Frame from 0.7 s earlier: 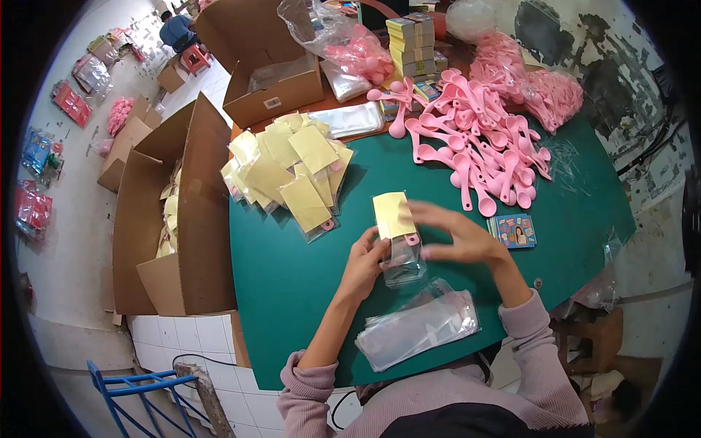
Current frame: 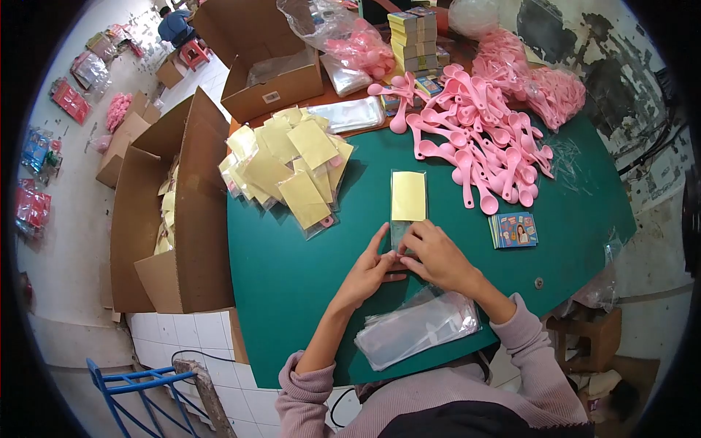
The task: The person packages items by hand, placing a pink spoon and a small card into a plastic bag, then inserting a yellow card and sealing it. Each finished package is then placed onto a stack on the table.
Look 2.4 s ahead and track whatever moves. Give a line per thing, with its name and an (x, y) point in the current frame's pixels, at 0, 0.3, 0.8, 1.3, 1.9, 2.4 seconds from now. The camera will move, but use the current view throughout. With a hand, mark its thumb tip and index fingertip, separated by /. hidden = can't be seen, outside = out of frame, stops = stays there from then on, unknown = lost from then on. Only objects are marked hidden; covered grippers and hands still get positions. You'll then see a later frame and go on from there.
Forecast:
left hand: (395, 252)/(388, 225) (396, 256)/(391, 230) (395, 251)/(404, 245) (399, 250)/(406, 238) (404, 259)/(399, 247) (405, 255)/(400, 256)
right hand: (405, 261)/(405, 249) (407, 276)/(407, 264) (586, 171)/(589, 170) (430, 252)/(431, 237) (434, 255)/(438, 246) (429, 238)/(437, 243)

